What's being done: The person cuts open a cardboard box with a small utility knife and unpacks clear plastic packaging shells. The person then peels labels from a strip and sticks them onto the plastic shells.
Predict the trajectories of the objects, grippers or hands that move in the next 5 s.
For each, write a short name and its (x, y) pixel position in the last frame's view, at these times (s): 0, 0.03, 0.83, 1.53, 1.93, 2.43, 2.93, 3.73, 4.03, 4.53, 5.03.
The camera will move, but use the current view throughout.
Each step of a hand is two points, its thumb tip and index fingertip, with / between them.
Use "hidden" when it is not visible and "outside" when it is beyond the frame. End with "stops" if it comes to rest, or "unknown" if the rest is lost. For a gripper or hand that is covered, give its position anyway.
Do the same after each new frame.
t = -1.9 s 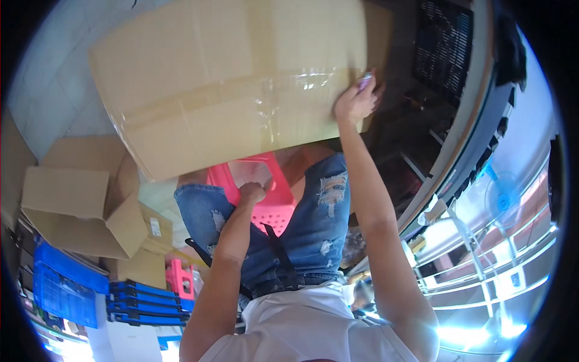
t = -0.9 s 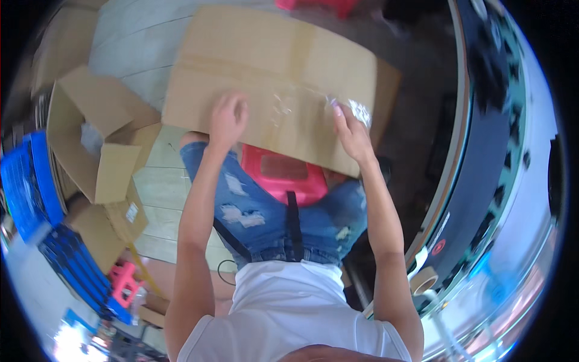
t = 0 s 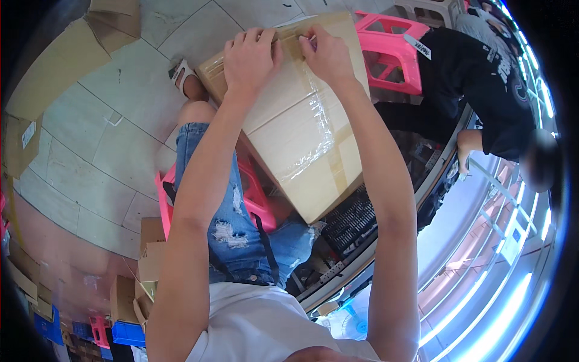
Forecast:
large cardboard box: (291, 113) (292, 114) (294, 119) (310, 122) (310, 134) (316, 145) (321, 150) (332, 152) (341, 168) (350, 187) (368, 222)
purple utility knife: (313, 42) (314, 43) hidden hidden hidden (362, 192) (363, 207) (362, 239) (355, 233) (343, 222) (347, 223)
left hand: (275, 42)/(271, 30) (275, 43)/(272, 31) (280, 46)/(275, 35) (284, 49)/(283, 33) (317, 115)/(324, 110) (328, 152)/(337, 149) (329, 169)/(339, 161) (334, 168)/(342, 161) (335, 183)/(347, 171) (353, 190)/(352, 181) (336, 255)/(336, 250)
right hand: (301, 37)/(307, 37) (301, 37)/(307, 37) (305, 52)/(306, 44) (325, 97)/(327, 93) (332, 135)/(334, 132) (342, 170)/(341, 164) (347, 189)/(346, 181) (355, 218)/(354, 217) (350, 212)/(348, 213) (347, 219)/(345, 218) (350, 223)/(348, 219)

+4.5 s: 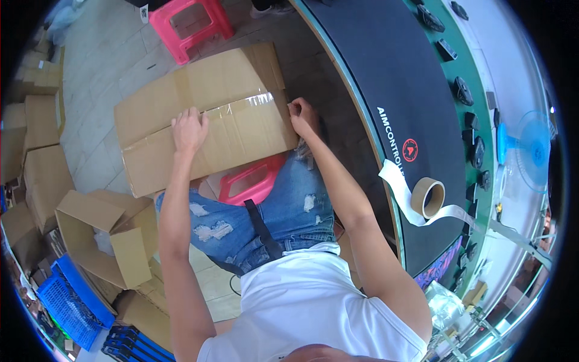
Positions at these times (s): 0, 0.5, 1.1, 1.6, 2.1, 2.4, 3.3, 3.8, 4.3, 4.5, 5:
large cardboard box: (204, 118) (208, 126) (174, 175) (174, 170) (210, 124) (226, 114) (233, 105) (224, 106) (224, 109) stops
purple utility knife: (297, 109) (289, 108) (312, 165) (247, 146) (288, 101) (295, 90) (296, 83) (296, 83) (296, 83) (298, 84) (305, 87)
left hand: (206, 116)/(197, 115) (225, 189)/(212, 189) (144, 228)/(139, 219) (155, 234)/(150, 215) (236, 91)/(243, 95) (239, 87)/(246, 88) (252, 90)/(252, 79) (247, 91)/(249, 79) (248, 93)/(250, 82) (247, 92)/(250, 80) (239, 81)/(249, 81)
right hand: (290, 102)/(293, 103) (288, 105)/(286, 104) (297, 147)/(293, 144) (237, 156)/(238, 151) (285, 99)/(285, 105) (292, 90)/(297, 84) (292, 81)/(296, 77) (292, 80)/(294, 75) (292, 81)/(295, 77) (293, 79)/(295, 76) (306, 85)/(308, 82)

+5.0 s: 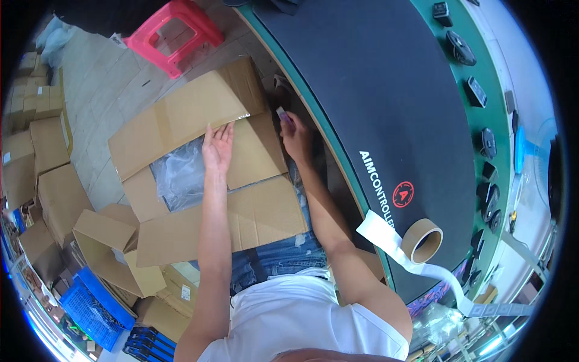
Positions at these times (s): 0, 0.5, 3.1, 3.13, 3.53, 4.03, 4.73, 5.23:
large cardboard box: (201, 158) (201, 157) (143, 193) (144, 194) (157, 178) (162, 163) (154, 149) (167, 146)
purple utility knife: (285, 118) (266, 117) (170, 136) (176, 134) (201, 100) (232, 86) (231, 47) (208, 46)
left hand: (208, 123)/(221, 119) (205, 122)/(217, 118) (107, 186)/(95, 181) (108, 189)/(96, 185) (106, 169)/(104, 151) (87, 152)/(94, 138) (88, 117)/(79, 108) (116, 115)/(112, 116)
right hand: (285, 116)/(288, 110) (268, 116)/(271, 111) (168, 143)/(151, 131) (172, 138)/(155, 127) (194, 107)/(184, 95) (231, 93)/(226, 77) (190, 23)/(213, 31) (203, 52)/(208, 46)

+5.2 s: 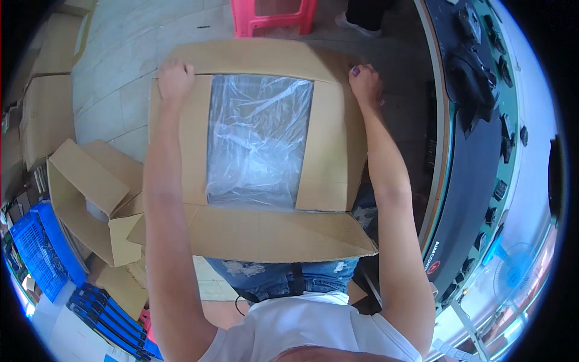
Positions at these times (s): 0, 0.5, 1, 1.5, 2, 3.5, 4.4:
large cardboard box: (258, 145) (252, 178) (252, 209) (268, 177) (284, 175) (273, 149) (246, 234)
purple utility knife: (356, 71) (322, 165) (418, 210) (416, 195) (423, 204) hidden hidden
left hand: (193, 66)/(183, 62) (202, 161)/(181, 131) (106, 181)/(98, 160) (142, 190)/(143, 181) (216, 287)/(215, 259) (277, 250)/(291, 225) (225, 255)/(222, 253)
right hand: (349, 74)/(353, 70) (312, 169)/(333, 137) (413, 206)/(424, 192) (415, 187)/(415, 184) (412, 174)/(425, 160) (361, 177)/(364, 159) (317, 262)/(331, 246)

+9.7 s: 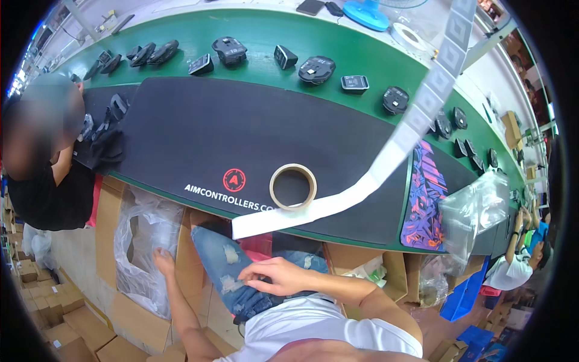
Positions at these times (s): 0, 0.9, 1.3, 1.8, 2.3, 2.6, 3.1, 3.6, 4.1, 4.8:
clear plastic liner bag: (147, 252) (133, 256) (125, 275) (135, 267) (130, 261) (133, 259) (131, 276) (144, 272) (143, 260) (130, 251)
left hand: (165, 253)/(159, 250) (131, 237)/(123, 234) (184, 267)/(177, 262) (136, 233)/(130, 228) (168, 179)/(160, 167) (184, 216)/(178, 209) (161, 288)/(148, 282) (195, 311)/(194, 311) (107, 234)/(97, 229) (127, 214)/(116, 224)
right hand: (253, 286)/(244, 279) (270, 237)/(269, 232) (268, 245)/(266, 240) (270, 241)/(268, 234) (263, 230)/(263, 224) (268, 239)/(268, 231) (182, 304)/(179, 296) (188, 277)/(182, 260) (174, 262)/(174, 257) (157, 241)/(159, 241)

